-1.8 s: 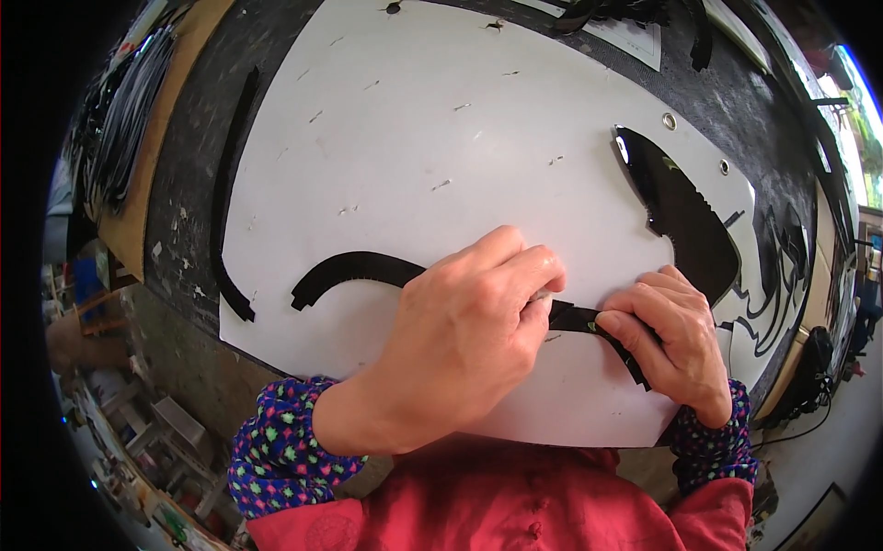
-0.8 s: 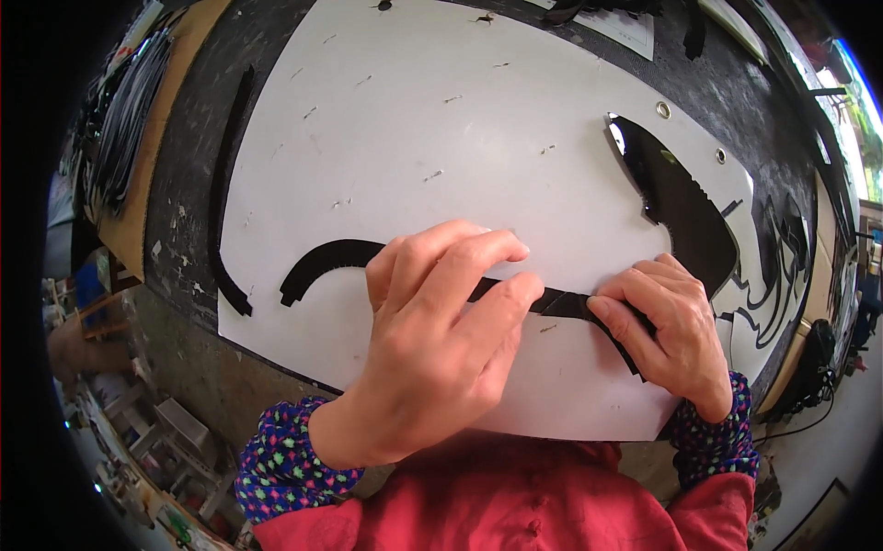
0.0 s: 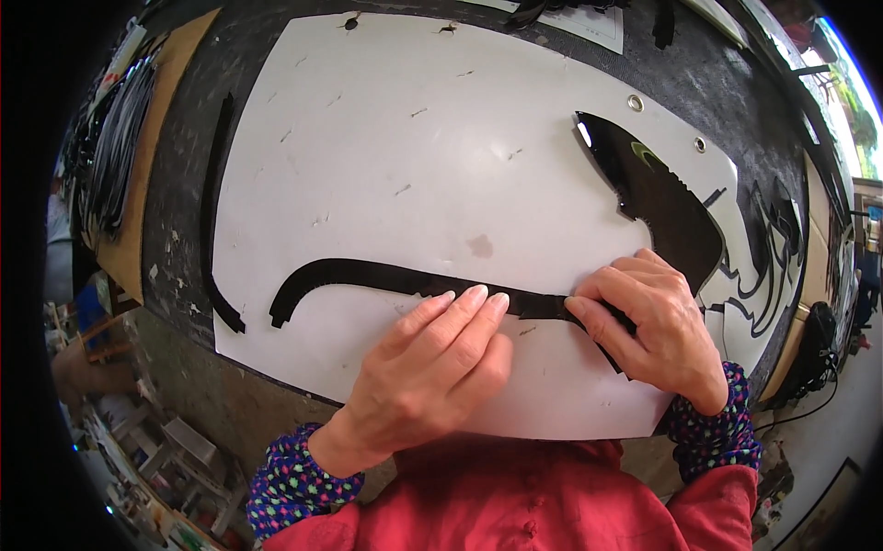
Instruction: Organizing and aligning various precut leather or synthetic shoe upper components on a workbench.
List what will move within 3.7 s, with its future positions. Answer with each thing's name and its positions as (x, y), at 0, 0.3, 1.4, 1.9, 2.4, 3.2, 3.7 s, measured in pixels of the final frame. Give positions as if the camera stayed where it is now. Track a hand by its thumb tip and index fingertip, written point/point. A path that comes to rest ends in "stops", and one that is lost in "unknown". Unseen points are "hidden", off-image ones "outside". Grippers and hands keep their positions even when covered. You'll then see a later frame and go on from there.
curved black trim strip: (393, 278) (402, 280) (396, 272) (377, 269) (361, 238) (325, 252) (315, 299)
glossy black shoe upper: (683, 231) (687, 229) (709, 256) (717, 260) (714, 277) (666, 313) (770, 392)
left hand: (480, 345)/(490, 339) (487, 348)/(522, 322) (466, 345)/(501, 304) (465, 325)/(522, 285) (352, 290)/(378, 253) (342, 292)/(355, 264) (670, 362)/(736, 319)
right hand: (578, 305)/(594, 307) (576, 305)/(595, 307) (570, 292)/(589, 302) (608, 289)/(611, 251) (478, 208)/(450, 131) (636, 169)/(649, 129) (807, 254)/(783, 201)

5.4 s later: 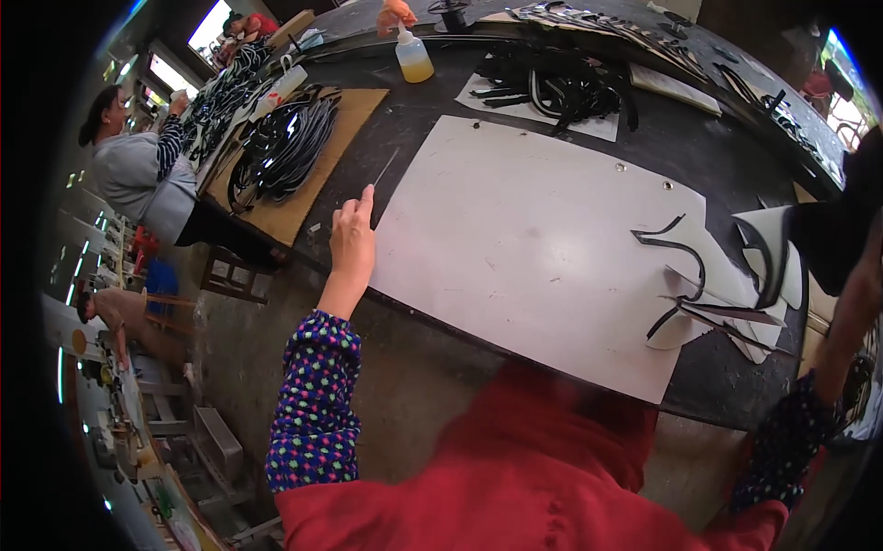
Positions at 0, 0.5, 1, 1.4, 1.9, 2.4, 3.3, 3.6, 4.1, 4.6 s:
curved black trim strip: (367, 196) (479, 227) (479, 227) (479, 227) (468, 225) (469, 248) stops
glossy black shoe upper: (839, 234) (765, 233) hidden (672, 261) (681, 269) (667, 235) stops
glossy black shoe upper: hidden (642, 323) (654, 326) (615, 296) stops
left hand: (357, 221)/(366, 190) (568, 302)/(624, 275) (702, 350)/(718, 324) (563, 381)/(597, 375) (518, 253)/(528, 235) (518, 283)/(532, 270) (517, 285)/(529, 272) (517, 285)/(529, 271) (519, 284)/(537, 273) (522, 282)/(545, 269)

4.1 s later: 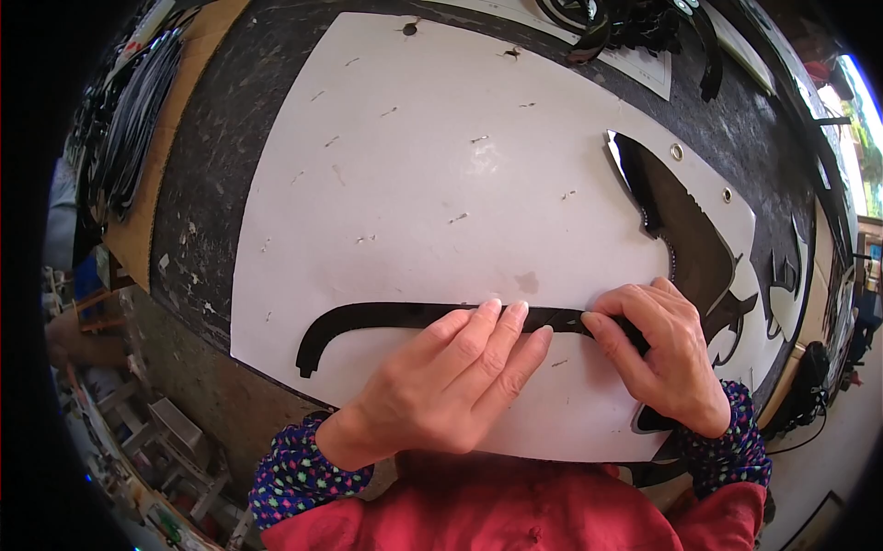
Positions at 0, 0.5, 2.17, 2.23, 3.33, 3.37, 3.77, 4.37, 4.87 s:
curved black trim strip: (414, 315) (416, 316) (418, 311) (417, 315) (346, 309) (346, 307) (396, 316) (394, 313) (174, 233)
glossy black shoe upper: (702, 258) (701, 258) (693, 270) (694, 266) (682, 253) (682, 253) (682, 253) (669, 240) hidden
glossy black shoe upper: hidden hidden hidden hidden hidden hidden hidden (688, 427) (748, 347)
left hand: (499, 352)/(528, 331) (502, 345)/(540, 323) (492, 331)/(539, 300) (491, 330)/(538, 300) (439, 336)/(478, 308) (437, 336)/(474, 308) (427, 327)/(448, 311) (635, 323)/(670, 293) unknown
right hand: (593, 319)/(603, 318) (589, 318)/(604, 318) (594, 319)/(598, 301) (604, 317)/(601, 284) (492, 231)/(465, 158) (490, 228)/(466, 155) (590, 229)/(582, 173) (696, 426)/(726, 406) (759, 319)/(768, 312)

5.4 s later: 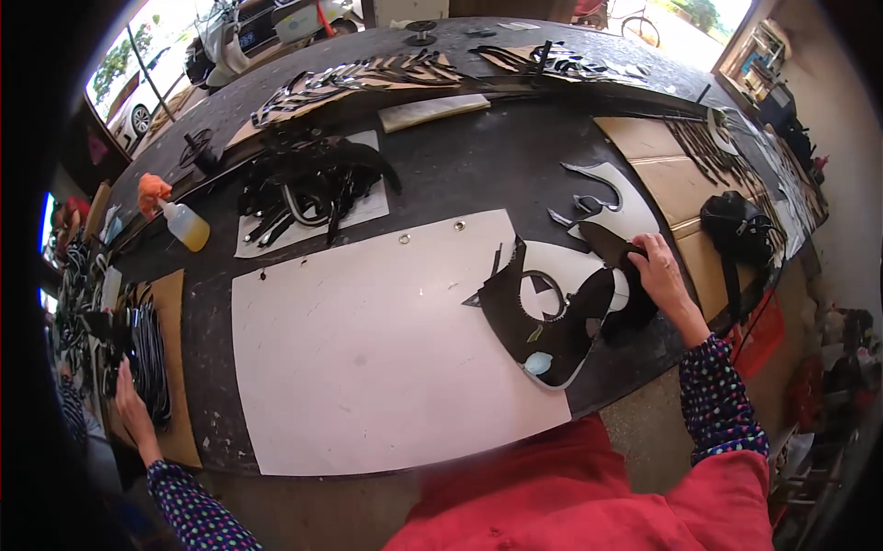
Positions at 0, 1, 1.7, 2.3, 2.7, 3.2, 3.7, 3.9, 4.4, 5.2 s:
bundle of black trim strips: (694, 146) (694, 146) (694, 158) (687, 150) (691, 155) (447, 222) (322, 334) (288, 353) (259, 355) (259, 355)
curved black trim strip: hidden hidden hidden hidden hidden hidden (361, 350) (330, 374) (406, 362) (415, 376)
left hand: (130, 384)/(126, 351) (537, 227)/(543, 204) (531, 243)/(533, 220) (536, 237)/(537, 215) (543, 234)/(545, 215) (397, 261)/(428, 249) (314, 359)/(315, 343) (288, 375)/(285, 353) (347, 362)/(326, 328) (504, 400)/(502, 364)
right hand: (636, 256)/(640, 242) (648, 205)/(655, 197) (697, 150)/(715, 158) (683, 163)/(697, 156) (688, 148)/(692, 140) (431, 252)/(457, 244) (392, 348)/(386, 310) (378, 340)/(370, 327) (431, 339)/(425, 330) (591, 322)/(589, 306)

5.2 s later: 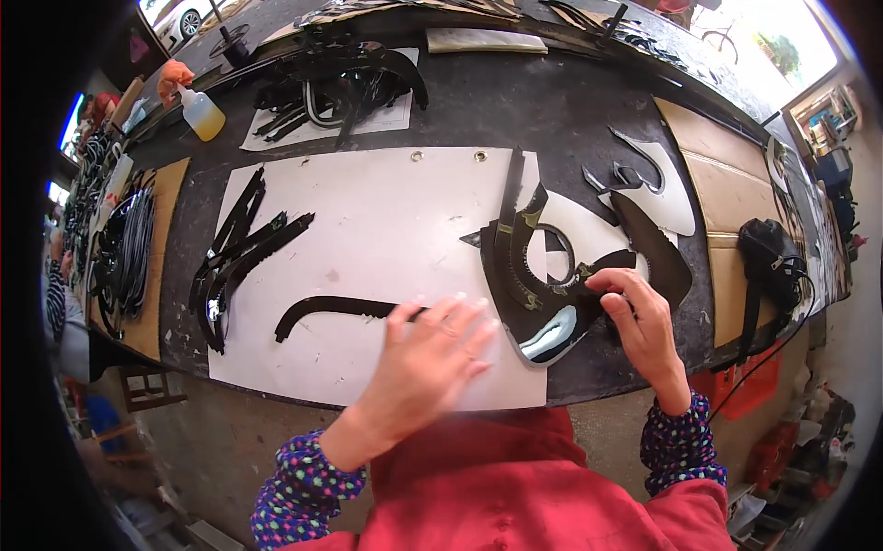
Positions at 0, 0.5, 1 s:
curved black trim strip: (505, 231) (510, 230) (460, 146)
left hand: (475, 364)/(484, 323) (524, 278)/(515, 257) (455, 150)/(451, 146)
right hand: (597, 302)/(599, 284) (610, 327)/(625, 288) (618, 316)/(619, 304)

